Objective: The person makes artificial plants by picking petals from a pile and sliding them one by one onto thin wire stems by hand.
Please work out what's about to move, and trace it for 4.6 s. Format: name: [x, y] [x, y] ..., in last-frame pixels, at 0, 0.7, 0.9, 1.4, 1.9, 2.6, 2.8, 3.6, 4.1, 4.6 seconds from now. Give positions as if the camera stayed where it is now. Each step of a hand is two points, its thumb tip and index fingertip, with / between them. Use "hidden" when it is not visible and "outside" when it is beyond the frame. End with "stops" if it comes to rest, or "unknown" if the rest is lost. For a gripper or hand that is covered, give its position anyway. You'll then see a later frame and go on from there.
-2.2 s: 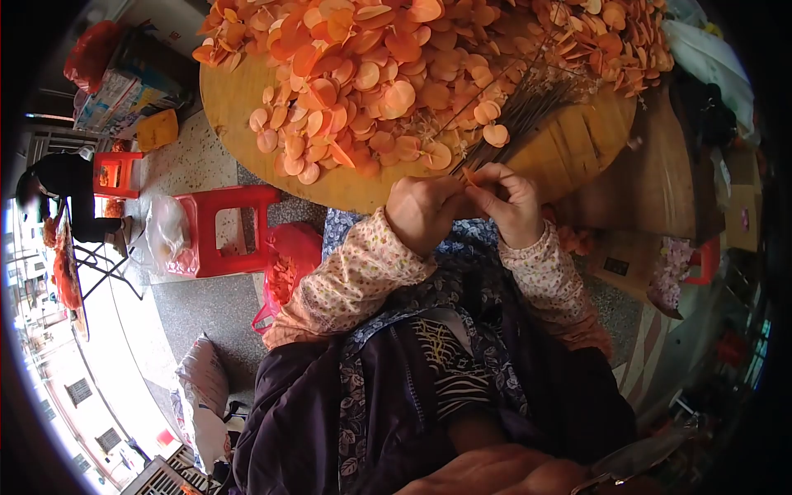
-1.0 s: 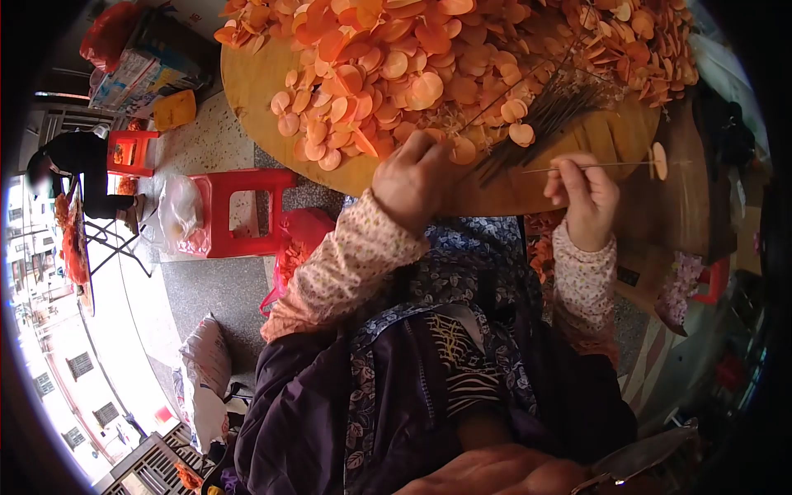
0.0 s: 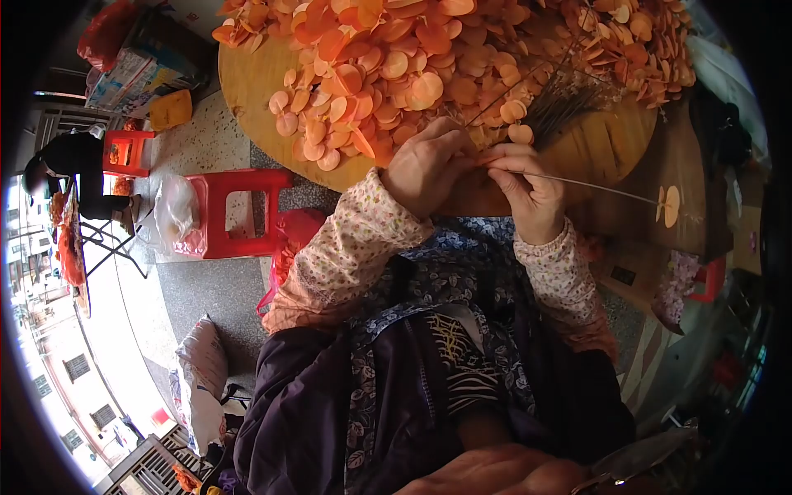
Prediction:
thin wire stem: [587, 184] [581, 164] [580, 162] [587, 176] [590, 199] [586, 189] [589, 183] [582, 228] [591, 206] [584, 211]
small pale orange petal pair: [668, 205] [668, 166] [667, 163] [674, 192] [671, 231] [664, 205] [669, 192] [655, 273] [661, 230] [648, 236]
medium orange petal pair: [479, 160] [484, 161] [485, 163] [495, 166] [496, 172] [500, 179] [499, 171] [499, 175] [493, 165] [496, 169]
left hand: [469, 163]/[469, 152] [476, 180]/[477, 197] [477, 177]/[480, 193] [482, 178]/[486, 195] [484, 192]/[492, 196] [489, 196]/[494, 199] [487, 191]/[491, 199] [490, 199]/[498, 198] [482, 194]/[487, 188] [494, 204]/[497, 201]
right hand: [493, 172]/[494, 168] [511, 163]/[505, 160] [513, 164]/[504, 161] [509, 167]/[506, 162] [506, 176]/[508, 170] [511, 174]/[507, 171] [513, 178]/[508, 174] [500, 182]/[503, 178] [508, 178]/[513, 173] [499, 181]/[503, 177]

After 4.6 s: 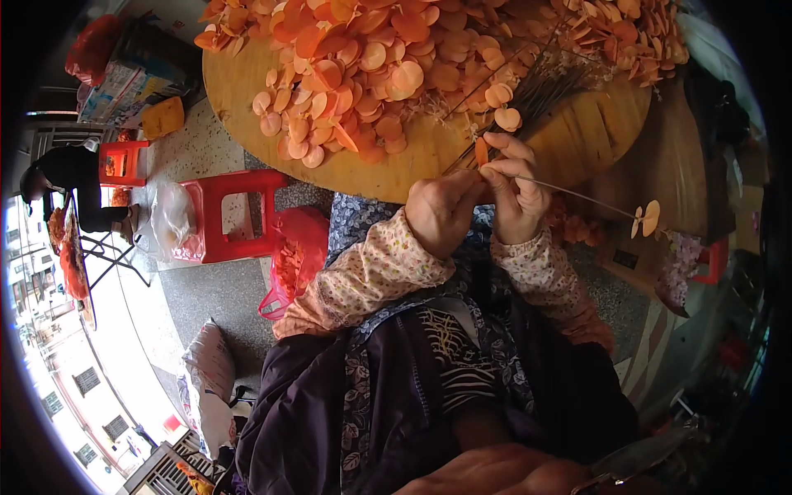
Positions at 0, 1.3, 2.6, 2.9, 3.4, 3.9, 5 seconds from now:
thin wire stem: [577, 194] [572, 153] [535, 147] [537, 143] [535, 154] [548, 149] [584, 140]
small pale orange petal pair: [646, 219] [646, 146] [574, 120] [575, 119] [575, 117] [587, 137] [648, 142]
medium orange petal pair: [481, 155] [496, 167] [547, 132] [544, 129] [556, 143] [556, 145] [611, 126]
left hand: [481, 191]/[485, 188] [468, 172]/[472, 165] [477, 196]/[487, 204] [475, 199]/[484, 206] [478, 199]/[481, 207] [469, 168]/[467, 159] [314, 48]/[317, 34]
right hand: [485, 168]/[489, 163] [507, 159]/[508, 156] [542, 140]/[534, 138] [556, 133]/[545, 129] [542, 139]/[531, 139] [526, 154]/[515, 158] [510, 148]/[510, 147]

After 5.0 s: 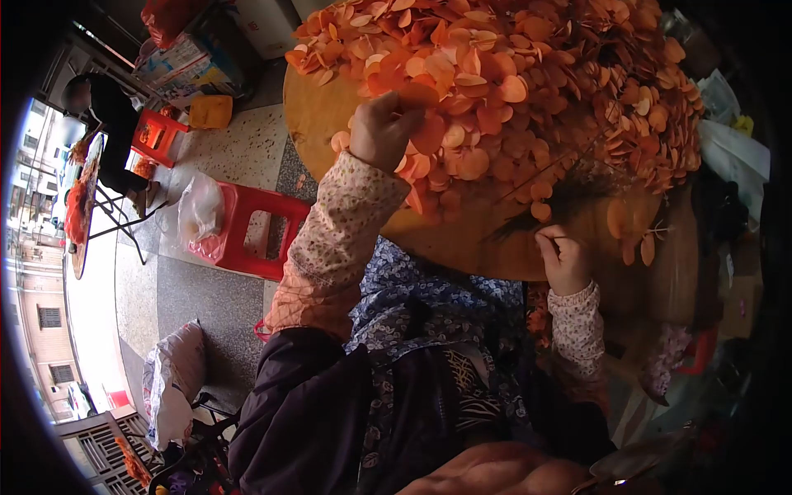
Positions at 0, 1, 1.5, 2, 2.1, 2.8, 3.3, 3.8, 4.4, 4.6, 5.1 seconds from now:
thin wire stem: [599, 238] [606, 248] [604, 250] [592, 282] [591, 275] [592, 246] [579, 239] [558, 239] [603, 249] [598, 240] [596, 256]
small pale orange petal pair: [647, 243] [671, 254] [673, 252] [650, 316] [652, 304] [650, 244] [626, 223] [647, 232] [676, 246] [651, 235] [671, 271]
medium orange petal pair: [621, 229] [649, 253] [648, 253] [629, 302] [629, 294] [632, 245] [607, 228] [601, 213] [620, 231] [627, 239] [648, 261]
large orange petal pair: [421, 109] [525, 242] [525, 246] [523, 247] [524, 247] [532, 242] [531, 243] [574, 216] [636, 243] [615, 236] [633, 264]
left hand: [420, 118]/[423, 105] [512, 236]/[513, 235] [515, 246]/[514, 253] [514, 251]/[517, 253] [516, 252]/[519, 254] [516, 249]/[516, 244] [515, 258]/[520, 252] [499, 266]/[498, 272] [431, 199]/[414, 192] [417, 184]/[401, 187] [499, 245]/[496, 247]
right hand: [542, 237]/[542, 236] [539, 238]/[534, 235] [535, 241]/[532, 240] [526, 244]/[530, 240] [525, 244]/[528, 240] [555, 243]/[550, 237] [523, 253]/[522, 244] [570, 228]/[564, 228] [566, 244]/[560, 243] [552, 246]/[551, 246] [528, 249]/[529, 241]

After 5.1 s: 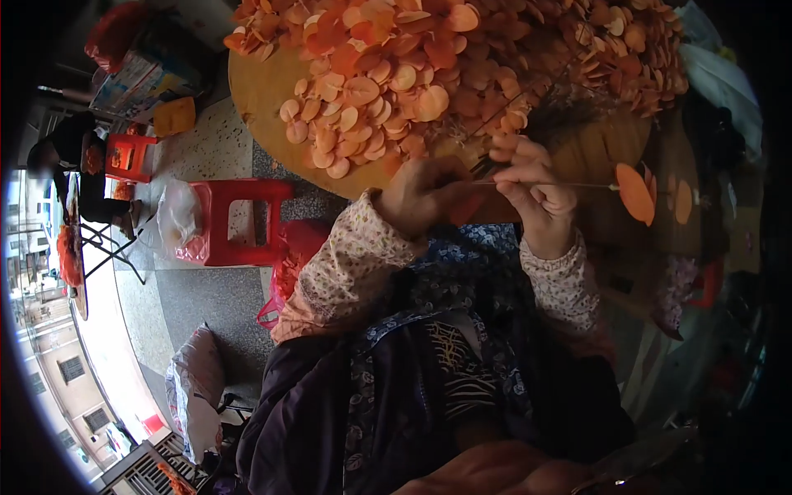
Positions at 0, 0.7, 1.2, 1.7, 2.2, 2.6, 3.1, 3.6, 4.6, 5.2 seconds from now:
thin wire stem: [587, 186] [585, 193] [589, 193] [588, 206] [579, 226] [587, 181] [560, 184] [569, 181] stops
small pale orange petal pair: [681, 199] [668, 207] [674, 203] [671, 232] [646, 259] [654, 160] [619, 176] [608, 164] hidden hidden
medium orange petal pair: [651, 188] hidden hidden [640, 222] [637, 195] [634, 175] hidden hidden hidden hidden
large orange petal pair: [634, 193] [627, 191] [631, 189] [624, 210] [609, 233] [618, 164] [583, 176] [576, 181] stops
large deep orange petal pair: [468, 198] [492, 189] [494, 191] [496, 190] [502, 187] [505, 191] [510, 192] [532, 195] [540, 199] [540, 200]
left hand: [470, 187]/[468, 190] [481, 189]/[483, 202] [484, 192]/[485, 208] [485, 196]/[488, 205] [491, 202]/[491, 205] [481, 197]/[489, 186] [505, 204]/[511, 197] [534, 203]/[547, 198] [535, 204]/[536, 213] [530, 208]/[541, 203]
right hand: [503, 186]/[503, 178] [515, 183]/[510, 180] [522, 185]/[516, 182] [520, 186]/[514, 183] [507, 192]/[510, 188] [520, 186]/[521, 182] [536, 186]/[532, 184] [559, 182]/[548, 176] [588, 181]/[574, 165] [598, 176]/[587, 168]

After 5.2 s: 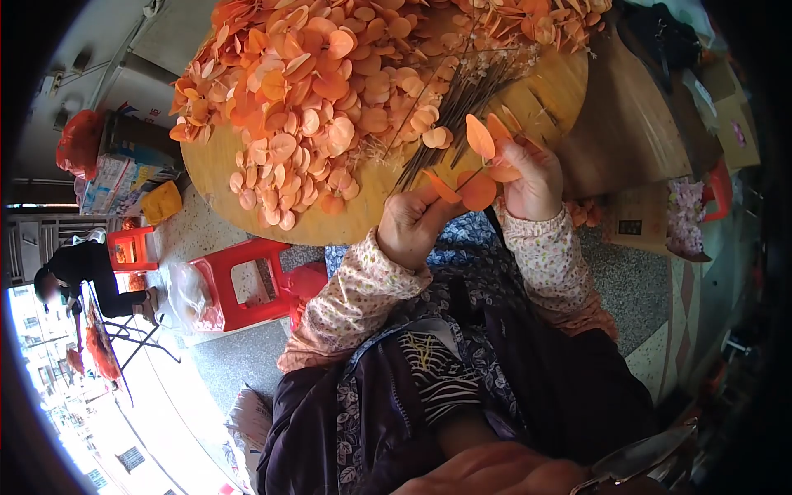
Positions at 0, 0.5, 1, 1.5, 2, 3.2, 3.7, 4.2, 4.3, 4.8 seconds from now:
large orange petal pair: [490, 151] [489, 154] [491, 147] [501, 139] [494, 157] hidden hidden hidden hidden hidden
large deep orange petal pair: [460, 189] [456, 192] [461, 193] [459, 191] [475, 179] hidden hidden hidden hidden hidden
thin wire stem: hidden hidden hidden hidden hidden [441, 123] [536, 127] [538, 138] [533, 145] [529, 154]
small pale orange petal pair: hidden hidden hidden hidden hidden hidden [422, 117] [436, 125] [439, 128] [414, 148]
left hand: [450, 202]/[464, 191] [446, 203]/[458, 193] [450, 202]/[463, 193] [451, 202]/[458, 199] [482, 190]/[490, 189] [384, 160]/[384, 151] [417, 131]/[409, 109] [434, 129]/[428, 122] [435, 136]/[429, 125] [407, 149]/[399, 144]
right hand: [512, 139]/[500, 136] [510, 143]/[503, 138] [481, 166]/[474, 155] [495, 152]/[493, 147] [489, 173]/[491, 169] [460, 169]/[454, 146] [486, 147]/[486, 152] [477, 159]/[480, 160] [471, 164]/[475, 163] [449, 155]/[446, 147]

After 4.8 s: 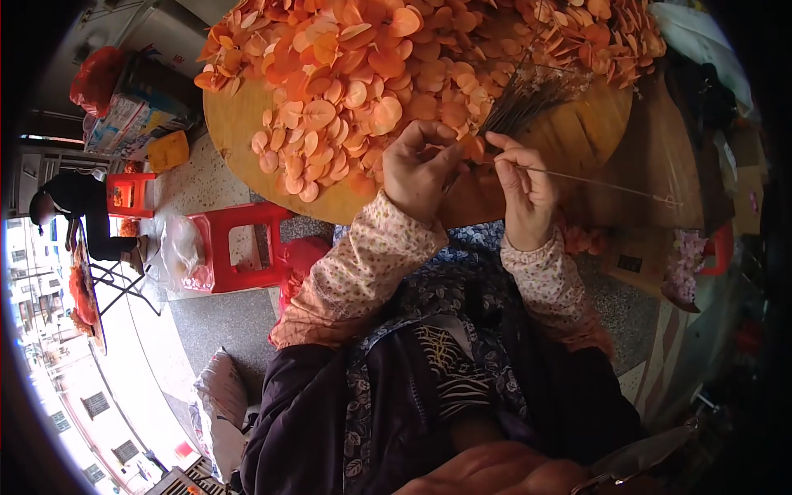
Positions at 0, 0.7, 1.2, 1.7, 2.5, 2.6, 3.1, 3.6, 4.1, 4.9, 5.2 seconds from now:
thin wire stem: [579, 179] [577, 144] [574, 163] [571, 159] [569, 183] [568, 200] [580, 189] [568, 244] [566, 177] [517, 172] [520, 174]
small pale orange petal pair: [469, 146] [498, 144] [484, 157] [478, 162] [477, 165] [476, 171] [482, 167] [483, 178] [495, 194] [568, 139] [593, 139]
left hand: [462, 145]/[454, 138] [440, 156]/[428, 130] [462, 179]/[467, 186] [466, 180]/[470, 191] [467, 188]/[467, 193] [466, 188]/[468, 191] [469, 190]/[466, 187] [472, 195]/[471, 191] [467, 207]/[473, 195] [427, 230]/[427, 227] [438, 218]/[439, 210]
right hand: [504, 162]/[501, 153] [537, 139]/[526, 136] [508, 159]/[503, 154] [505, 161]/[499, 160] [494, 175]/[494, 171] [492, 177]/[493, 172] [496, 178]/[497, 176] [488, 185]/[492, 182] [495, 192]/[493, 191] [559, 138]/[558, 141] [555, 147]/[548, 148]

